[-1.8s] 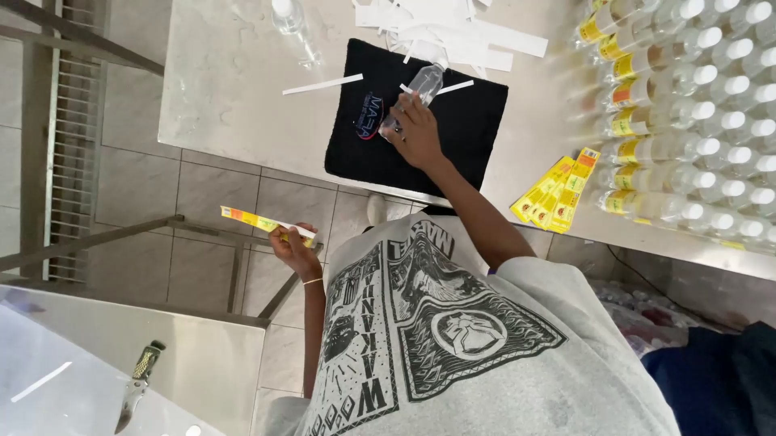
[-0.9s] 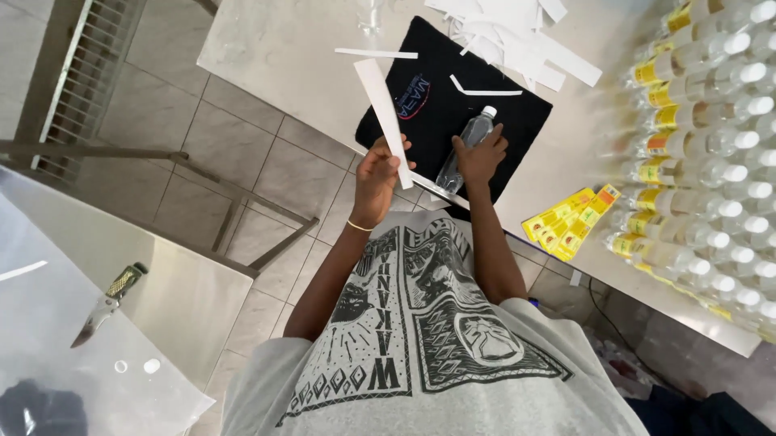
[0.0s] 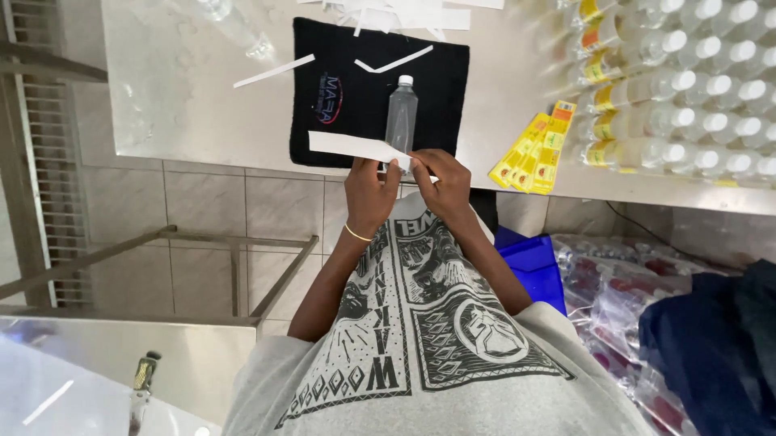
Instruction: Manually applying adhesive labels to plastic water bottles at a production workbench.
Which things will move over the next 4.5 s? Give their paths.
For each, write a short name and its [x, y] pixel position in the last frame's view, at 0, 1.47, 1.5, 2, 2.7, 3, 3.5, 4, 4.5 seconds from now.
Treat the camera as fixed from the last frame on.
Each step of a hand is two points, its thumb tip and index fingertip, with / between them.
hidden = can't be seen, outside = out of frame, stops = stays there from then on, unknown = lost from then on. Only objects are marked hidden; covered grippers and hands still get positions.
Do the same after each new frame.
yellow adhesive label: [360, 148] [403, 100] [409, 96] [444, 149] [450, 132] [455, 121] [396, 146] [400, 141] [398, 149]
left hand: [393, 160]/[389, 157] [392, 116]/[392, 119] [398, 116]/[398, 119] [415, 159]/[423, 148] outside [419, 110]/[432, 72] [400, 150]/[396, 132] [383, 150]/[379, 146] [382, 150]/[382, 152]
right hand: [413, 158]/[408, 152] [410, 145]/[406, 148] [412, 143]/[409, 147] [424, 165]/[424, 170] [446, 158]/[484, 120] [445, 141]/[480, 97] [404, 164]/[432, 113] [433, 150]/[435, 151] [429, 157]/[430, 159]

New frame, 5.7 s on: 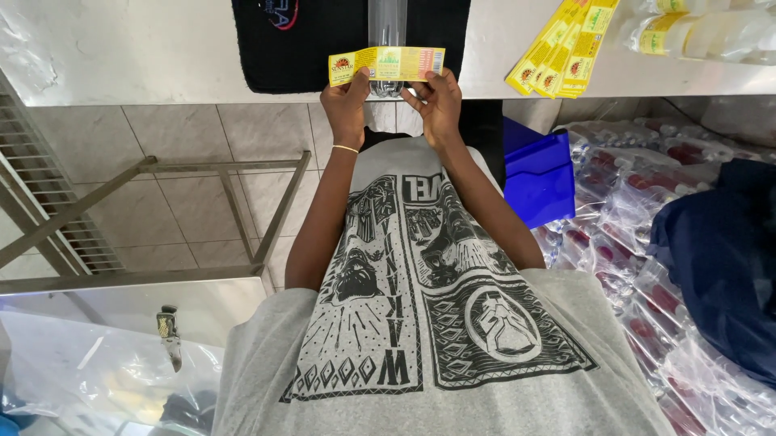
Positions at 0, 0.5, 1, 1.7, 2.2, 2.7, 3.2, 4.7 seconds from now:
clear water bottle with white cap: [387, 34] [387, 34] [387, 34] [387, 34] [380, 29] [416, 45] [456, 147] [499, 151]
yellow adhesive label: [387, 64] [387, 64] [389, 64] [379, 61] [374, 58] [357, 22] [384, 110] [429, 133]
left hand: [366, 70]/[366, 69] [366, 69]/[366, 70] [367, 70]/[367, 72] [366, 67]/[365, 69] [357, 64]/[357, 68] [421, 109]/[380, 56] [228, 31]/outside [450, 214]/[468, 113]
right hand: [428, 72]/[428, 73] [428, 72]/[428, 73] [429, 72]/[429, 72] [392, 52]/[378, 73] [363, 11]/outside [409, 36]/[449, 6] [428, 172]/[501, 107] [476, 187]/[537, 119]

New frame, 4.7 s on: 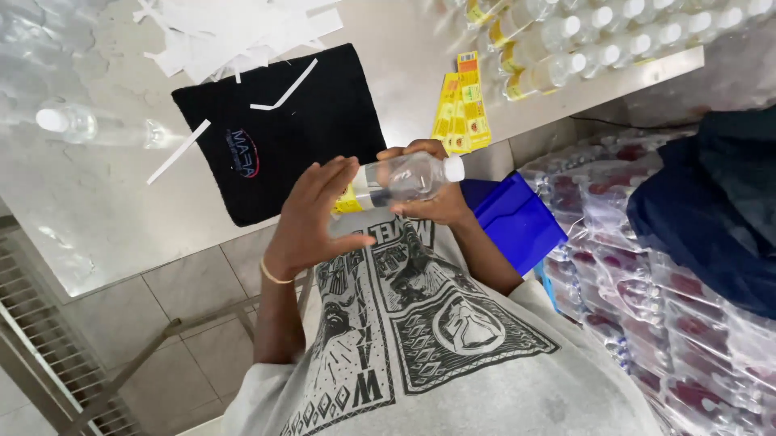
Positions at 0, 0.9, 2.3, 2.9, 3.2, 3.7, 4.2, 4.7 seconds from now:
clear water bottle with white cap: [398, 182] outside outside stops
yellow adhesive label: [353, 191] outside outside stops
yellow adhesive label: hidden hidden hidden [464, 89] [465, 85] [351, 140] [280, 186] [277, 199]
left hand: [380, 237]/[356, 161] [334, 170]/[327, 154] [288, 159]/[287, 147] [185, 169]/[183, 171] [258, 170]/[257, 169] [348, 171]/[345, 160] [318, 194]/[311, 194] [308, 204]/[299, 197]
right hand: [394, 213]/[412, 152] outside outside [459, 106]/[475, 98] [476, 98]/[477, 94] [367, 144]/[366, 136] [323, 200]/[318, 177] [334, 204]/[328, 198]

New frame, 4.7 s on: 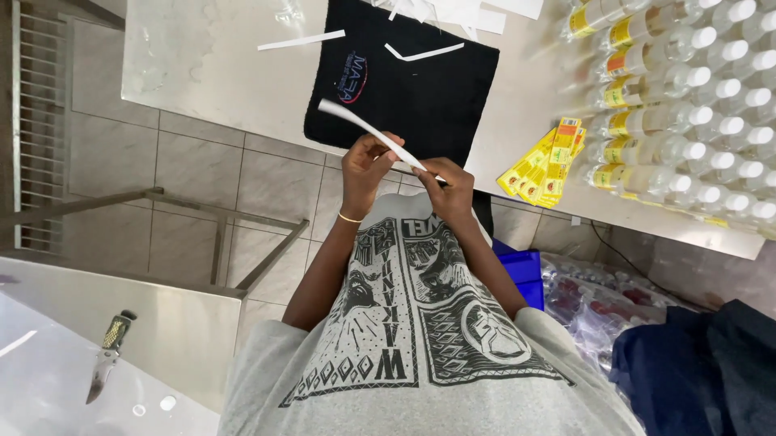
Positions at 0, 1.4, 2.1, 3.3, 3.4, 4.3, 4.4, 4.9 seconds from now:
clear water bottle with white cap: [289, 12] [289, 12] [289, 12] [289, 12] [289, 12] [289, 12] outside [461, 104]
yellow adhesive label: [372, 131] [359, 139] [339, 131] [461, 147] [485, 149] [490, 122] [484, 115] [529, 160]
left hand: [397, 153]/[392, 142] [398, 171]/[393, 170] [333, 174]/[335, 167] [439, 145]/[448, 140] [445, 142]/[453, 141] outside outside [471, 127]/[472, 86]
right hand: [414, 168]/[414, 159] [407, 165]/[402, 163] outside [449, 154]/[444, 156] [454, 159]/[451, 161] [485, 148]/[480, 156] [477, 150]/[468, 156] [520, 172]/[513, 177]

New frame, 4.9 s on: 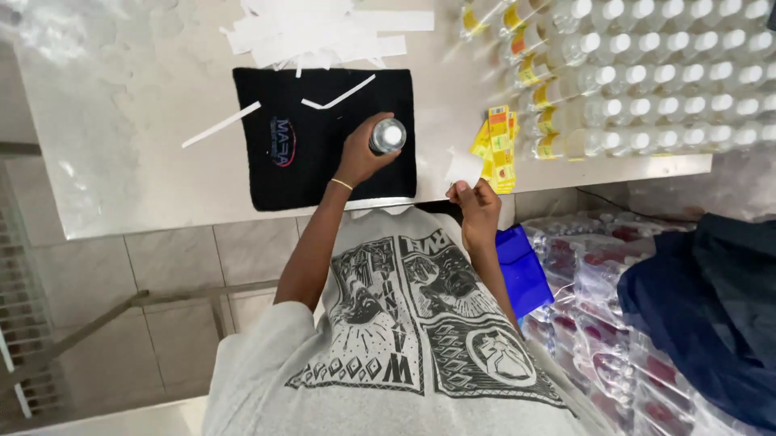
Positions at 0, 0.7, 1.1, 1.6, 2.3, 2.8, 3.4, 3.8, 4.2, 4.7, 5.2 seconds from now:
clear water bottle with white cap: [386, 137] [374, 146] [365, 144] stops
yellow adhesive label: [464, 168] [445, 179] [412, 174] [377, 156] [370, 169] [368, 170] stops
left hand: [403, 153]/[390, 116] [393, 131]/[361, 127] [377, 165]/[366, 131] [372, 167]/[371, 163] [362, 177]/[359, 177] stops
right hand: [461, 182]/[457, 188] [445, 192]/[442, 199] [416, 196]/[414, 198] [437, 178]/[470, 149] [387, 170]/[387, 168] [383, 171]/[384, 170] [383, 172]/[383, 171] [382, 172]/[383, 170] [383, 172]/[384, 171] [398, 163]/[392, 168] [375, 169]/[367, 178]

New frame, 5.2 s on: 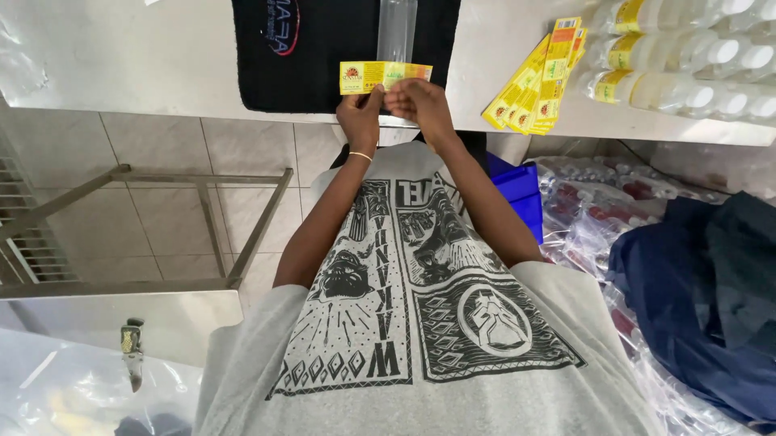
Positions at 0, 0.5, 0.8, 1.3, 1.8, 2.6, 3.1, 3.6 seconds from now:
clear water bottle with white cap: [395, 45] [401, 47] [423, 49] [459, 96] [451, 116] [460, 226] [487, 123] outside
yellow adhesive label: [386, 78] [377, 74] [377, 48] [400, 76] [396, 66] [445, 199] [432, 104] outside
left hand: [381, 87]/[377, 83] [350, 86]/[325, 80] [424, 121]/[396, 77] [411, 92]/[409, 50] [318, 105]/[362, 91] [450, 278]/[447, 172] [451, 133]/[424, 56] [294, 75]/[271, 58]
right hand: [403, 80]/[389, 89] [390, 23]/[396, 24] [430, 25]/[432, 23] [418, 112]/[465, 56] [421, 135]/[491, 87] [504, 232]/[496, 159] [514, 134]/[520, 108] outside

